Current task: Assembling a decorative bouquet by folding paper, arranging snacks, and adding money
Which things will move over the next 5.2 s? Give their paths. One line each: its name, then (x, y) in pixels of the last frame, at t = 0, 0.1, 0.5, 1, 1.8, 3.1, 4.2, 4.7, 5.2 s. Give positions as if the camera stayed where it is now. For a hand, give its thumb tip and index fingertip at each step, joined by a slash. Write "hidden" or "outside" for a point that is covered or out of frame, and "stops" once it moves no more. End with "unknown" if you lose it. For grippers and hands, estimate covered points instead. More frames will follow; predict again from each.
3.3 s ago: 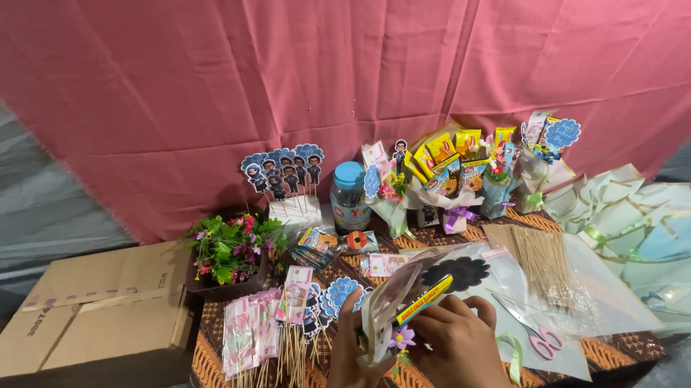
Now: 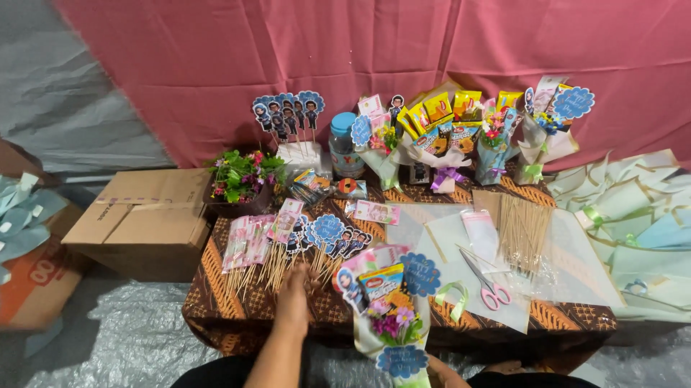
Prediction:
Malkist snack bouquet with purple flowers: hidden (406, 310) (396, 301) (410, 283) (387, 294) (383, 285) hidden (384, 216) (387, 223)
left hand: (299, 266)/(313, 266) (333, 308)/(354, 308) (377, 325)/(380, 326) (385, 344)/(388, 310) (407, 361)/(393, 328) (398, 350)/(384, 317) unknown

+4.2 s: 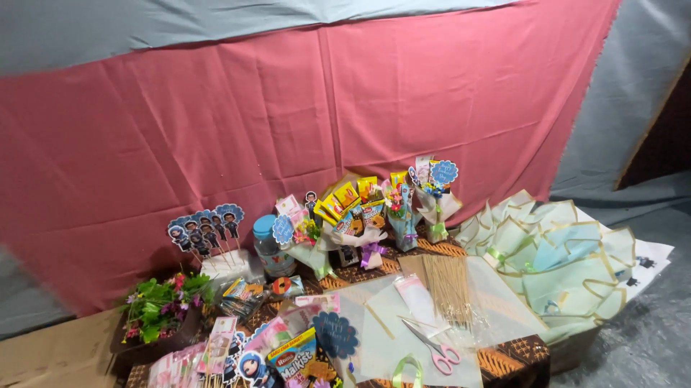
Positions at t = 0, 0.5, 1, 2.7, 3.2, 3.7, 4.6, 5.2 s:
Malkist snack bouquet with purple flowers: hidden (321, 309) (326, 314) (486, 225) (528, 224) (413, 228) (382, 225) (316, 261)
pink banknote in plastic sleeve: (315, 303) (315, 303) (315, 303) (315, 303) (315, 303) (315, 303) (307, 293) (320, 279)

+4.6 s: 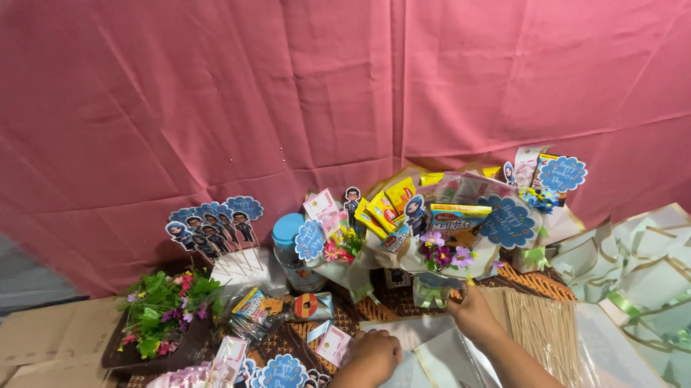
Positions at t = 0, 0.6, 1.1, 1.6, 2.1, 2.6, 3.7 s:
Malkist snack bouquet with purple flowers: (449, 248) (353, 276) (352, 273) (316, 283) (335, 278) (360, 259) (362, 259)
large yellow snack bouquet with purple bow: (397, 221) (397, 221) (397, 221) (414, 228) (424, 230) (426, 231) (429, 231)
pink banknote in plastic sleeve: (336, 345) (356, 348) stops
left hand: (393, 358)/(396, 366) (344, 314)/(341, 295) (366, 329)/(353, 304) (352, 325)/(332, 321) (364, 325)/(352, 316) (378, 312)/(364, 292) (373, 313)/(362, 296)
right hand: (447, 304)/(445, 291) (388, 332)/(383, 297) (381, 331)/(380, 298) (411, 282)/(439, 270) (424, 283)/(444, 278) (428, 285)/(451, 271) (393, 285)/(395, 275)

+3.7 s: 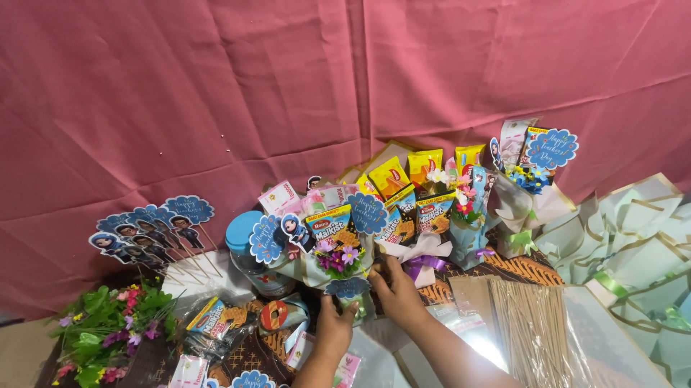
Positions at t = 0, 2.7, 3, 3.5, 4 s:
Malkist snack bouquet with purple flowers: (337, 253) outside outside outside hidden
large yellow snack bouquet with purple bow: (410, 213) (392, 218) (393, 217) (400, 214) (427, 200)
pale pink bouquet holder with cartoon sticker: (378, 268) (378, 268) (391, 298) (371, 329) (469, 341)
left hand: (355, 307)/(343, 290) (314, 380)/(301, 359) (391, 326)/(357, 313) (375, 343)/(366, 328) outside/(470, 365)
right hand: (374, 277)/(376, 266) (415, 276)/(429, 259) (414, 279)/(426, 259) (413, 278)/(427, 257) (431, 268)/(444, 255)

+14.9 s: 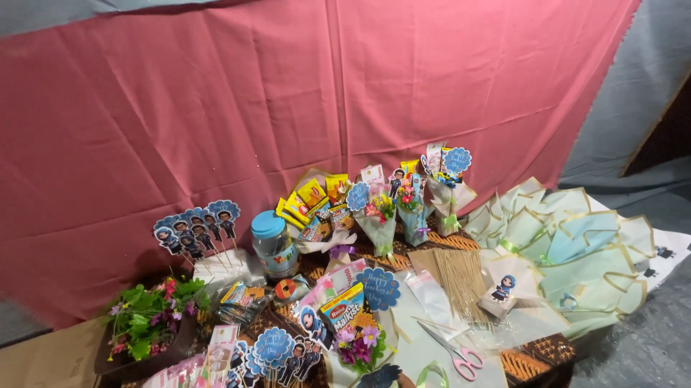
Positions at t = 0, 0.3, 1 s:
Malkist snack bouquet with purple flowers: hidden (400, 299) (418, 253)

